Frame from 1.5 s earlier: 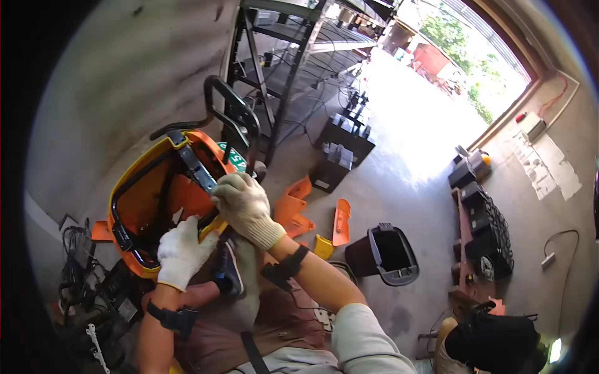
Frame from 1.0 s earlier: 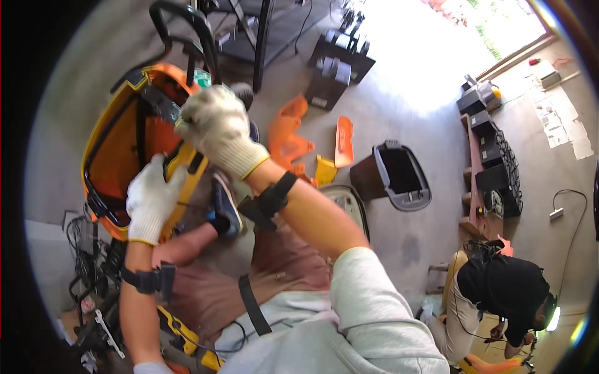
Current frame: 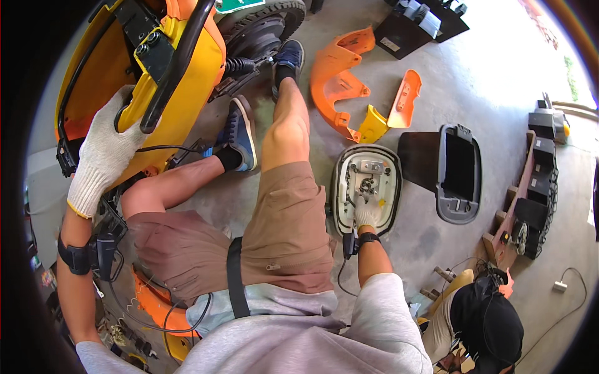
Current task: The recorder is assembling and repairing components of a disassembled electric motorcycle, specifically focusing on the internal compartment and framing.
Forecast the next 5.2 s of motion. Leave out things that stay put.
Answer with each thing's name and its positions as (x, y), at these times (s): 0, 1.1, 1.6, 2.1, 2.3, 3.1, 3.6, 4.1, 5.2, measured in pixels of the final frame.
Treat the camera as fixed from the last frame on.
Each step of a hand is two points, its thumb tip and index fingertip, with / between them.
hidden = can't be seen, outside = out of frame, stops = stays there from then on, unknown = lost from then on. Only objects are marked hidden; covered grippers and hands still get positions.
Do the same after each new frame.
left hand: (153, 114)/(135, 92) (143, 118)/(120, 100) (142, 115)/(121, 96) (131, 119)/(104, 103) (134, 120)/(108, 102) (149, 105)/(133, 88) (144, 109)/(124, 89) (121, 140)/(96, 124) (148, 149)/(125, 86)
right hand: (361, 197)/(363, 197) (360, 195)/(360, 192) (366, 200)/(367, 197) (360, 189)/(365, 190) (359, 191)/(360, 193) (365, 227)/(365, 227) (379, 195)/(384, 193) (383, 176)/(385, 180) (336, 152)/(329, 163)

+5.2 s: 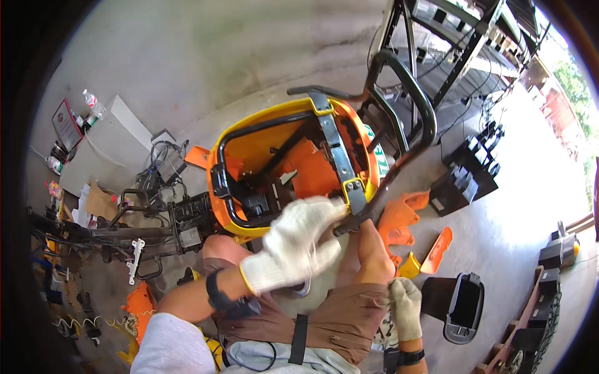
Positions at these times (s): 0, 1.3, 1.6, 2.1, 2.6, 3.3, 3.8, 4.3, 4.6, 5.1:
left hand: (334, 243)/(343, 205) (251, 158)/(256, 157) stops
right hand: (396, 281)/(389, 287) (351, 126)/(351, 118) (338, 106)/(335, 99) (338, 113)/(330, 106) (333, 108)/(333, 103) (330, 107)/(336, 102) (330, 107)/(335, 101) (331, 107)/(336, 102) (329, 108)/(336, 103) (331, 111)/(333, 107)

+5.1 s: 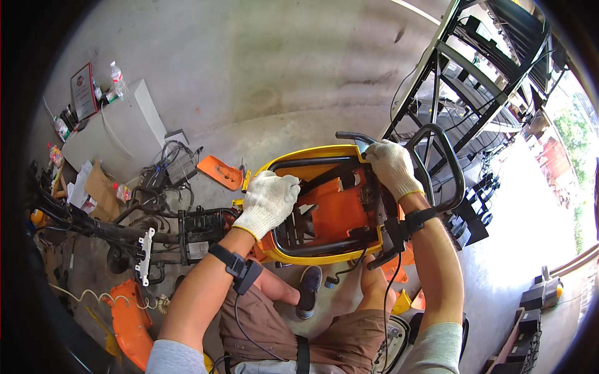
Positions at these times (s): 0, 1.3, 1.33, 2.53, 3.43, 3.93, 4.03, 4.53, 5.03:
left hand: (293, 188)/(292, 183) (290, 187)/(288, 182) (290, 187)/(288, 182) (295, 189)/(292, 185) (305, 186)/(301, 188) stops
right hand: (369, 157)/(369, 154) (363, 155)/(368, 151) (363, 155)/(368, 151) (372, 154)/(373, 154) (378, 153)/(381, 152) (378, 152)/(382, 152) (379, 153)/(383, 153) (376, 154)/(382, 155) (374, 156)/(379, 156)

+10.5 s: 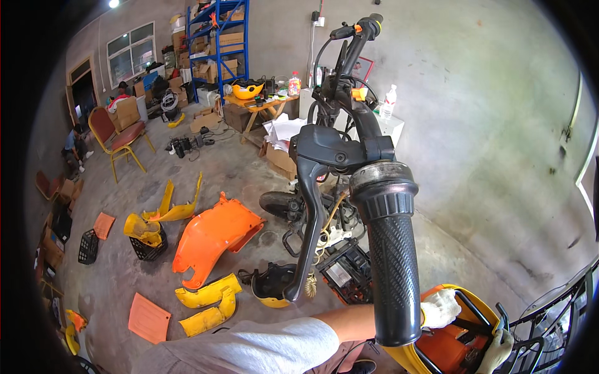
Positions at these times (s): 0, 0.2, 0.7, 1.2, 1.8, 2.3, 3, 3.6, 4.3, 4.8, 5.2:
small metal bolt: hidden hidden hidden hidden hidden (456, 306) (452, 310) (454, 312) (498, 326) stops
left hand: (450, 318)/(445, 316) (448, 319)/(443, 316) (446, 319)/(442, 316) (449, 317)/(444, 314) (444, 316)/(448, 312) (445, 311)/(451, 303) (444, 310)/(443, 308) stops

